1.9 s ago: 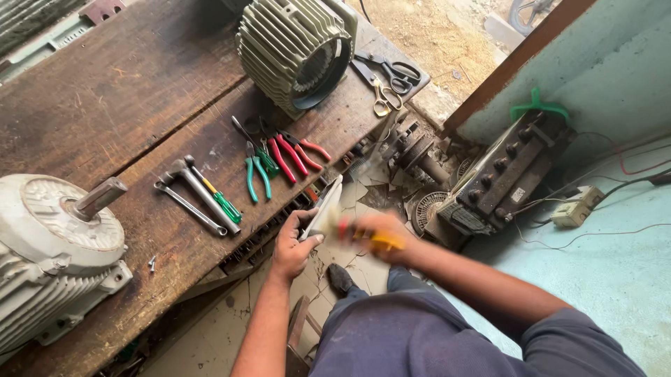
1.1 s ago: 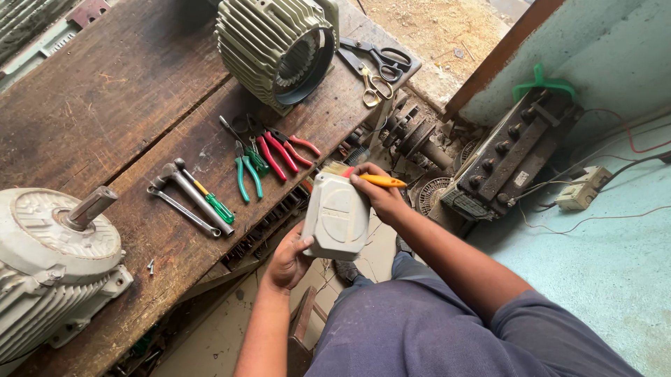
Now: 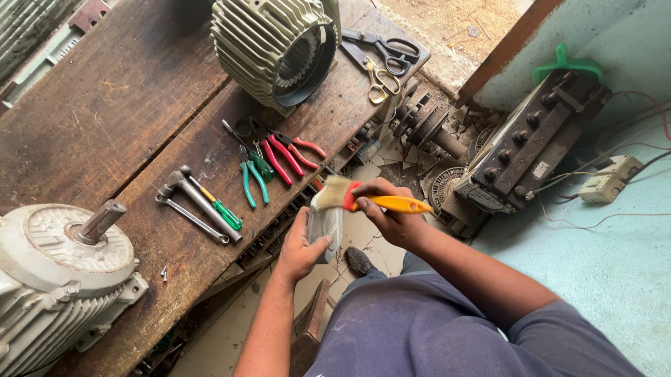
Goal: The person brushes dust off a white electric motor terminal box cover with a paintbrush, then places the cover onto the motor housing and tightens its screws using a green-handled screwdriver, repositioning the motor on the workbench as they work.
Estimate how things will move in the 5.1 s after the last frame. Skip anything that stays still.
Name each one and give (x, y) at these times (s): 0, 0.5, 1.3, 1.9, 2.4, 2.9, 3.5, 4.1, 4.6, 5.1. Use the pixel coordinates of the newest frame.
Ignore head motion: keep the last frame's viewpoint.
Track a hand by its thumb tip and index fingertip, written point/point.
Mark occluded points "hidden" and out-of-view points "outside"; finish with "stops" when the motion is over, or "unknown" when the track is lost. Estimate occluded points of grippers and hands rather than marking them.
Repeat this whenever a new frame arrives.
white terminal box cover: (325, 225) (321, 222) (325, 212) (325, 214) (320, 222) (317, 220) (321, 215) (325, 211) (331, 211) (333, 210)
yellow-handled paintbrush: (372, 200) (364, 205) (363, 218) (401, 169) (357, 215) (351, 219) (355, 217) (398, 158) (376, 180) (383, 172)
left hand: (329, 239)/(321, 213) (324, 239)/(312, 208) (325, 232)/(322, 214) (327, 237)/(316, 209) (325, 234)/(316, 223) (322, 240)/(315, 231) (324, 234)/(318, 225) (327, 231)/(315, 219) (334, 233)/(325, 226) (333, 231)/(323, 226)
right hand: (357, 205)/(352, 198) (355, 209)/(346, 206) (359, 218)/(347, 217) (389, 169)/(381, 162) (351, 214)/(349, 209) (350, 220)/(344, 205) (360, 218)/(355, 210) (384, 164)/(385, 165) (362, 184)/(365, 183) (366, 183)/(370, 178)

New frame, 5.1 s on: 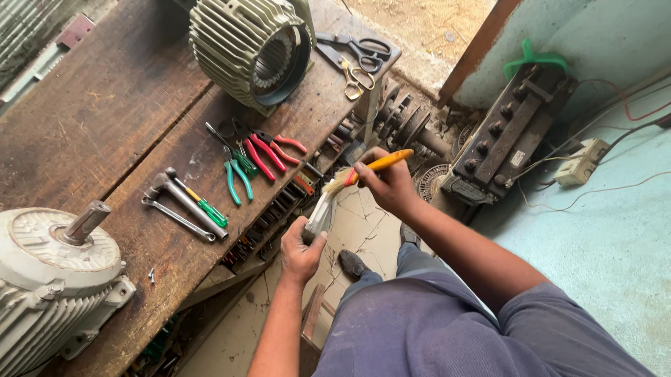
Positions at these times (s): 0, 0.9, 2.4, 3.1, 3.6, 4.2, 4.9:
white terminal box cover: (322, 212) (315, 205) (322, 197) (331, 202) (311, 212) (306, 195) (304, 183)
yellow-handled paintbrush: (367, 170) (350, 209) (357, 215) (410, 147) (365, 145) (346, 135) (344, 119)
left hand: (323, 233)/(313, 228) (319, 229)/(309, 218) (324, 224)/(321, 216) (326, 214)/(319, 193) (285, 204)/(288, 187) (276, 188)/(281, 173) (273, 177)/(277, 166)
right hand: (351, 181)/(354, 177) (352, 194)/(349, 183) (361, 175)/(361, 176) (404, 149)/(401, 144) (362, 160)/(354, 147) (348, 151)/(337, 144) (345, 131)/(336, 124)

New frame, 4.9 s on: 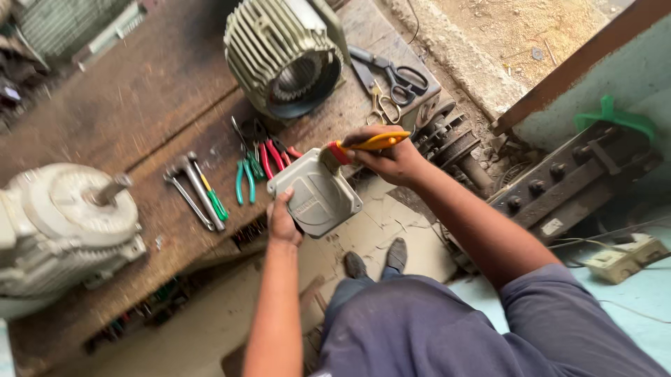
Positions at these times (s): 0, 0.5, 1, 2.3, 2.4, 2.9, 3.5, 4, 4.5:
white terminal box cover: (316, 194) (308, 192) (318, 195) (314, 192) (316, 188) (332, 174) (345, 162) (348, 161) (351, 158)
yellow-handled paintbrush: (362, 148) (378, 177) (371, 147) (380, 180) (369, 174) (371, 169) (422, 164) (396, 182) (396, 173)
left hand: (285, 183)/(296, 170) (285, 183)/(294, 171) (289, 186)/(297, 173) (288, 182)/(297, 171) (279, 178)/(300, 164) (300, 166)/(313, 162) (314, 152)/(326, 150) (317, 153)/(331, 146) (321, 147)/(334, 141)
right hand: (360, 160)/(353, 151) (363, 185)/(357, 176) (369, 158)/(363, 148) (365, 192)/(366, 186) (361, 184)/(356, 170) (366, 179)/(364, 170) (409, 172)/(410, 159) (384, 183)/(390, 179) (384, 179)/(389, 171)

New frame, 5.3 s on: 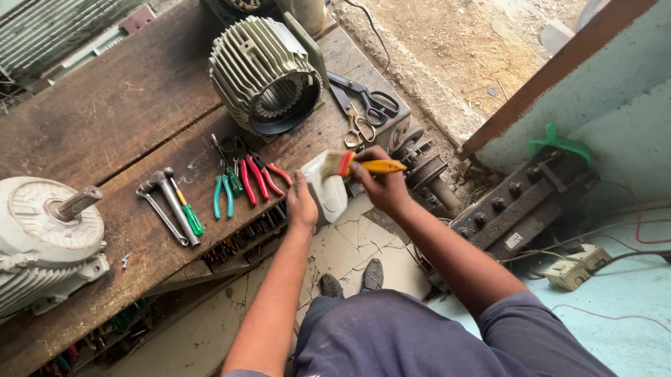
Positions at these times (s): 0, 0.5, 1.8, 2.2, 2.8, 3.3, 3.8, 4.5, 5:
white terminal box cover: (325, 187) (328, 196) (331, 214) (319, 212) (288, 188) (290, 190) (296, 191) (304, 211) (300, 221)
yellow-handled paintbrush: (362, 165) (358, 172) (351, 162) (358, 153) (357, 225) (364, 221) (374, 201) (351, 192) (351, 199)
left hand: (297, 164)/(309, 169) (291, 162)/(317, 160) (290, 209)/(317, 210) (302, 221)/(315, 218) (289, 218)/(301, 200) (290, 220)/(300, 201) (295, 220)/(306, 202) (290, 231)/(305, 218) (274, 229)/(293, 217)
right hand: (347, 175)/(352, 172) (344, 188)/(348, 185) (333, 192)/(339, 161) (351, 158)/(345, 142) (352, 224)/(349, 216) (357, 225)/(353, 214) (364, 205)/(362, 199) (343, 212)/(338, 201) (343, 222)/(345, 215)

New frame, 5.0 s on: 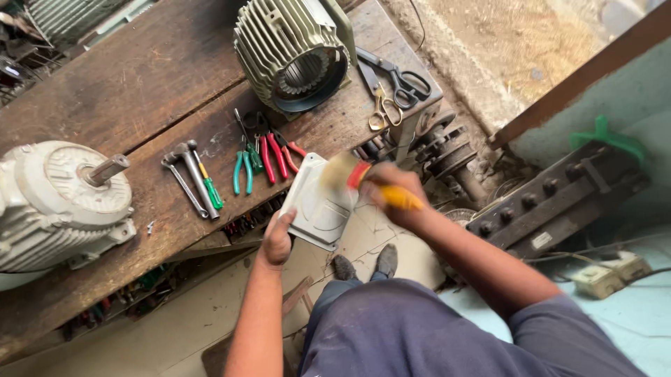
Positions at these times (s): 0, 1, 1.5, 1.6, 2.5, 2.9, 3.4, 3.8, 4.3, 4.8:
white terminal box cover: (319, 202) (321, 206) (324, 205) (323, 202) (306, 215) (306, 213) (303, 215) (297, 221) (294, 211) (298, 206)
yellow-handled paintbrush: (372, 183) (363, 199) (370, 188) (361, 211) (348, 231) (331, 255) (333, 245) (374, 202) (382, 188) (367, 190)
left hand: (292, 208)/(312, 197) (314, 206)/(312, 216) (313, 208)/(318, 211) (313, 209)/(318, 212) (288, 218)/(308, 219) (284, 220)/(304, 220) (276, 222)/(301, 225) (262, 220)/(299, 215) (253, 204)/(295, 193) (258, 198)/(297, 190)
right hand: (362, 206)/(365, 199) (348, 222)/(342, 217) (352, 204)/(351, 196) (351, 211)/(350, 202) (335, 240)/(334, 233) (326, 255)/(325, 248) (328, 243)/(328, 235) (356, 212)/(358, 205) (356, 201)/(355, 192) (358, 200)/(354, 194)

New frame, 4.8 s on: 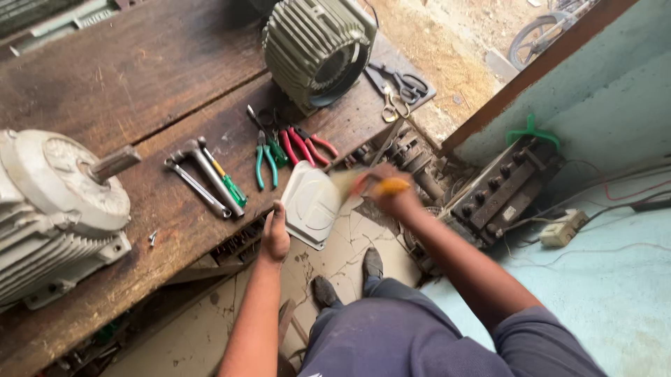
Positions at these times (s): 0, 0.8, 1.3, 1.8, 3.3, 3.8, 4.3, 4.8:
white terminal box cover: (311, 204) (306, 209) (305, 218) (303, 209) (320, 200) (313, 208) (290, 234) (240, 272)
yellow-handled paintbrush: (371, 184) (361, 237) (368, 199) (367, 190) (363, 224) (356, 179) (330, 168) (293, 213)
left hand: (274, 197)/(304, 191) (251, 207)/(289, 192) (253, 219)/(287, 201) (253, 216)/(286, 195) (331, 229)/(319, 217) (330, 236)/(312, 220) (307, 256)/(292, 250) (221, 291)/(233, 277)
right hand: (364, 194)/(358, 189) (368, 186)/(359, 181) (354, 223)/(355, 228) (364, 217)/(358, 210) (361, 216)/(351, 214) (346, 184)/(347, 182) (320, 173)/(309, 168) (289, 216)/(287, 213)

